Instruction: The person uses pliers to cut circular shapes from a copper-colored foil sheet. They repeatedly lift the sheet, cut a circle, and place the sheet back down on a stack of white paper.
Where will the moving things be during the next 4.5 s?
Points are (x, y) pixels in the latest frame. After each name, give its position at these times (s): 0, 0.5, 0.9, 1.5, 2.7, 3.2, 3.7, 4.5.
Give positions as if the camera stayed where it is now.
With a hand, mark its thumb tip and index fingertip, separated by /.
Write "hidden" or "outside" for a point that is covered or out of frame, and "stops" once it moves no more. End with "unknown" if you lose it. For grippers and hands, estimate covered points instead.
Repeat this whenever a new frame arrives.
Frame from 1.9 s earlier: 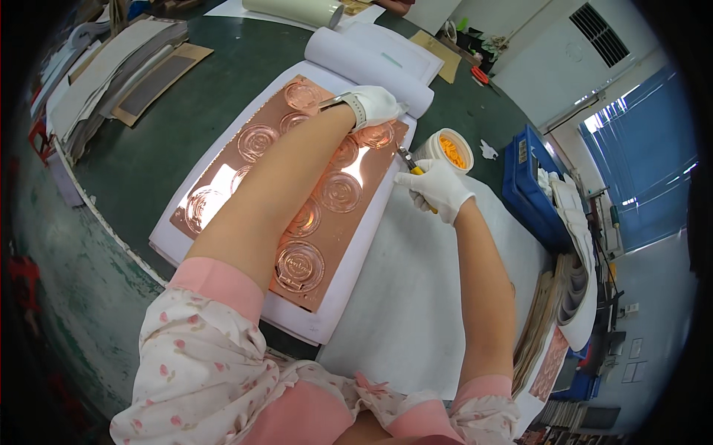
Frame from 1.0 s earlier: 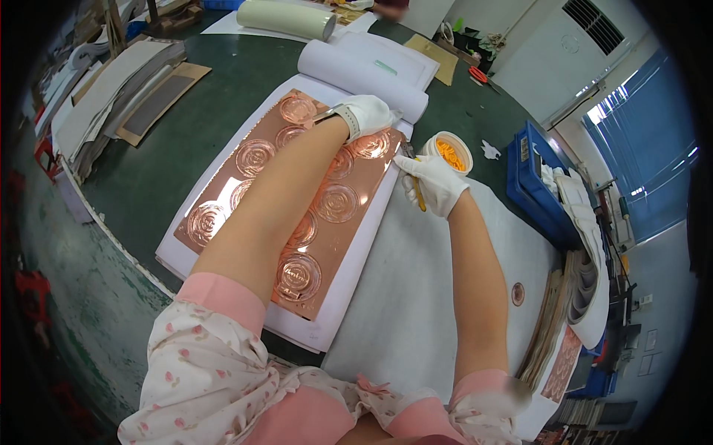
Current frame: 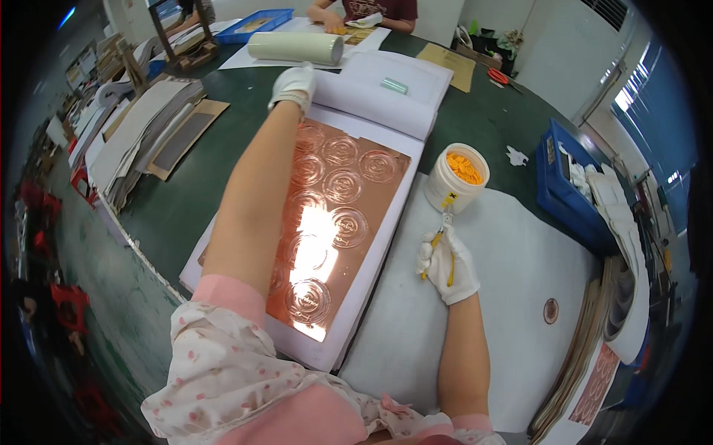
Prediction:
yellow-handled pliers: (443, 236) (442, 236) (442, 236) (448, 239) (603, 414) outside outside (382, 435)
embossed copper foil sheet: (596, 385) (596, 385) (596, 385) (596, 385) (590, 364) (558, 412) (466, 367) (457, 370)
white paper sheet: (375, 98) (369, 100) (364, 94) (264, 130) (268, 314) stops
left hand: (306, 60)/(299, 78) (294, 54)/(295, 79) (290, 45)/(296, 45) (158, 191)/(159, 173) (392, 440)/outside (510, 417)/(508, 429) (419, 410)/(415, 411) (381, 407)/(387, 401)
right hand: (451, 227)/(431, 239) (447, 227)/(430, 237) (447, 227)/(430, 238) (456, 226)/(437, 234) (597, 409)/(594, 411) outside (477, 441)/(481, 440) (364, 444)/(369, 431)

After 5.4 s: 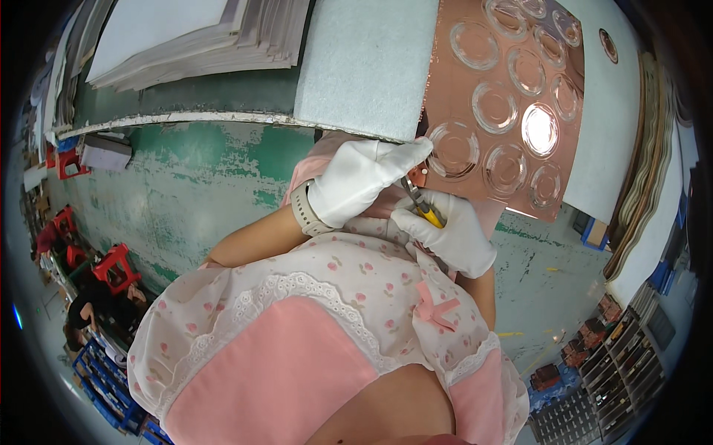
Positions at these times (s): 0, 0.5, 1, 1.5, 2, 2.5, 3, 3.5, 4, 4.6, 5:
yellow-handled pliers: (423, 207) (426, 209) (421, 204) (416, 202) (397, 171) (391, 161) (396, 190) (385, 210) (460, 217) (524, 225) (475, 246)
embossed copper foil sheet: (507, 95) (507, 93) (507, 94) (505, 90) (508, 85) (508, 85) (492, 83) (487, 84) (472, 87) (469, 78) (482, 68)
left hand: (416, 158)/(416, 167) (419, 160)/(422, 166) (416, 164)/(418, 159) (411, 198)/(418, 175) (441, 191)/(451, 200) (415, 170)/(437, 176) (382, 128)/(418, 149) (406, 139)/(416, 143) (364, 161)/(360, 180) (400, 176)/(403, 215) (456, 184)/(453, 179)
right hand: (398, 219)/(402, 217) (401, 218)/(403, 216) (398, 213)/(403, 212) (390, 208)/(388, 202) (389, 195)/(387, 199) (384, 191)/(390, 199) (380, 196)/(392, 191) (364, 224)/(376, 213) (439, 222)/(444, 204) (517, 210)/(510, 206) (464, 226)/(465, 227)

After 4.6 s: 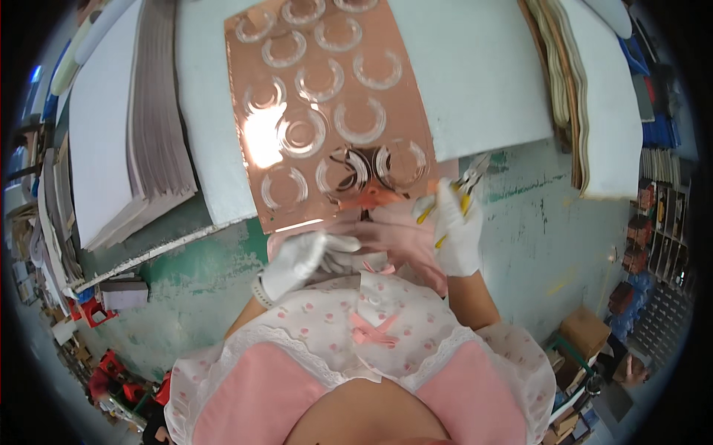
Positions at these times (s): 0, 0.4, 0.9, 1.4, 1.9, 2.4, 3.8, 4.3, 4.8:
yellow-handled pliers: (459, 197) (420, 244) (407, 235) (401, 236) (392, 239) (460, 213) (442, 250) (428, 240) (423, 243)
embossed copper foil sheet: (329, 109) (326, 98) (309, 123) (316, 119) (320, 116) (324, 107) (324, 132) (334, 126) (340, 121)
left hand: (307, 226)/(342, 251) (361, 204)/(369, 198) (365, 202)/(381, 218) (375, 202)/(381, 209) (364, 191)/(378, 187) (352, 220)/(359, 205) (391, 214)/(389, 249) (431, 192)/(424, 215) (424, 201)/(428, 196)
right hand: (443, 188)/(436, 189) (399, 233)/(403, 233) (386, 231)/(397, 229) (383, 240)/(388, 230) (379, 243)/(384, 228) (442, 200)/(433, 198) (423, 240)/(417, 244) (406, 240)/(400, 233) (404, 232)/(391, 233)

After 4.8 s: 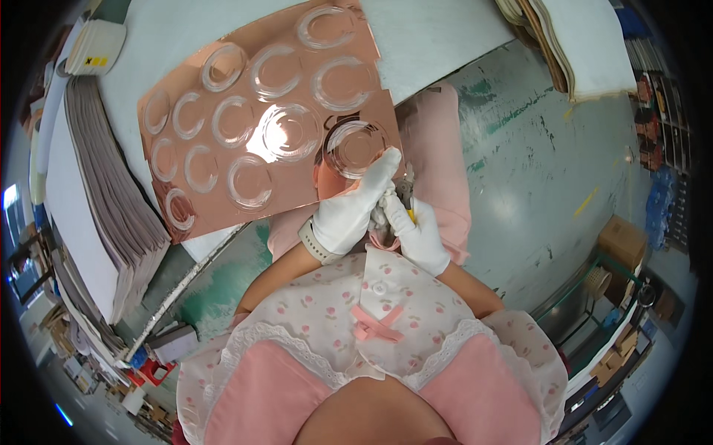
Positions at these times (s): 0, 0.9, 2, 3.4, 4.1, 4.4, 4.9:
yellow-handled pliers: (409, 208) (389, 209) (391, 208) (412, 203) (408, 204) (408, 204) (419, 205)
embossed copper foil sheet: (265, 120) (274, 120) (283, 116) (273, 120) stops
left hand: (386, 166)/(393, 157) (384, 152)/(384, 186) (384, 143)/(387, 195) (386, 147)/(402, 188) (385, 145)/(402, 192) (385, 146)/(403, 188) (422, 167)/(447, 177)
right hand: (384, 204)/(372, 208) (407, 179)/(369, 183) (418, 173)/(382, 173) (396, 202)/(375, 186) (394, 203)/(374, 203) (395, 201)/(375, 203) (393, 198)/(388, 196)

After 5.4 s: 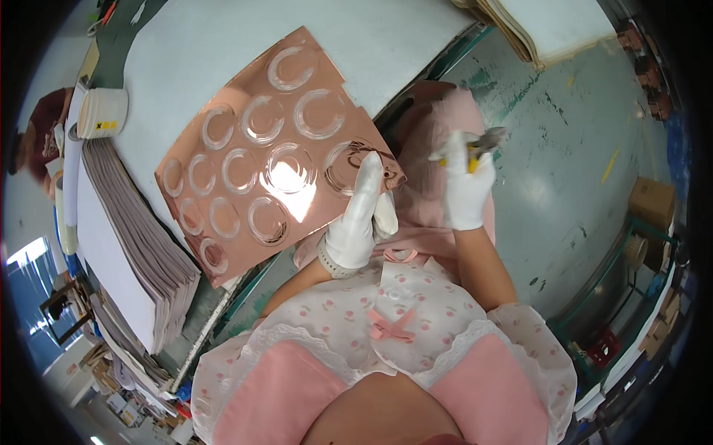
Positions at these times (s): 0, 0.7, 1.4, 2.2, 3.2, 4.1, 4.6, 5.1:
yellow-handled pliers: (474, 156) (472, 176) (426, 197) (449, 202) (486, 142) (434, 194) (437, 169) (276, 90)
embossed copper foil sheet: (267, 157) (267, 156) (269, 155) (271, 161) (319, 154) (275, 173) (265, 172) (189, 188)
left hand: (380, 182)/(388, 189) (378, 201)/(381, 165) (370, 184)/(398, 188) (366, 173)/(380, 232) (417, 249)/(401, 281) (336, 247)/(355, 259) (365, 202)/(393, 247) (269, 297)/(281, 278)
right hand: (432, 146)/(438, 153) (442, 164)/(448, 166) (408, 192)/(417, 187) (426, 183)/(434, 189) (460, 129)/(452, 126) (408, 195)/(416, 194) (411, 177)/(415, 163) (262, 104)/(198, 108)

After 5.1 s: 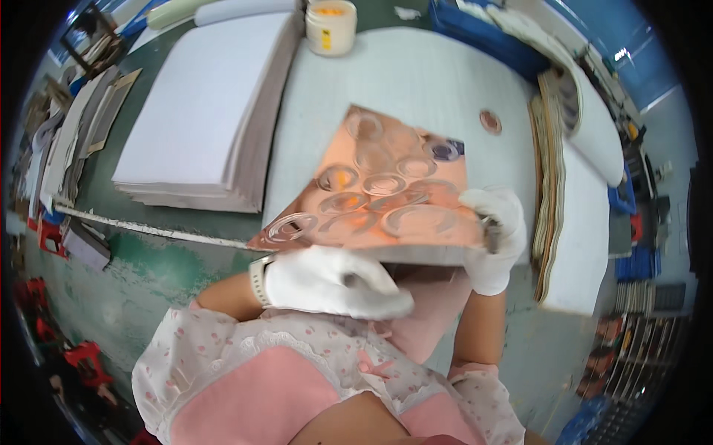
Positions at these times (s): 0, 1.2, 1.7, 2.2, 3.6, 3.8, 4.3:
yellow-handled pliers: (491, 236) outside hidden hidden outside outside outside
embossed copper foil sheet: (382, 190) (230, 36) (333, 5) (422, 0) outside outside (184, 15)
left hand: (380, 300)/(383, 295) (151, 59)/(154, 82) (212, 183)/(221, 147) (217, 187)/(217, 153) (165, 0)/(164, 39) (161, 5)/(146, 49) (141, 18)/(151, 2)
right hand: (465, 221)/(470, 200) outside unknown

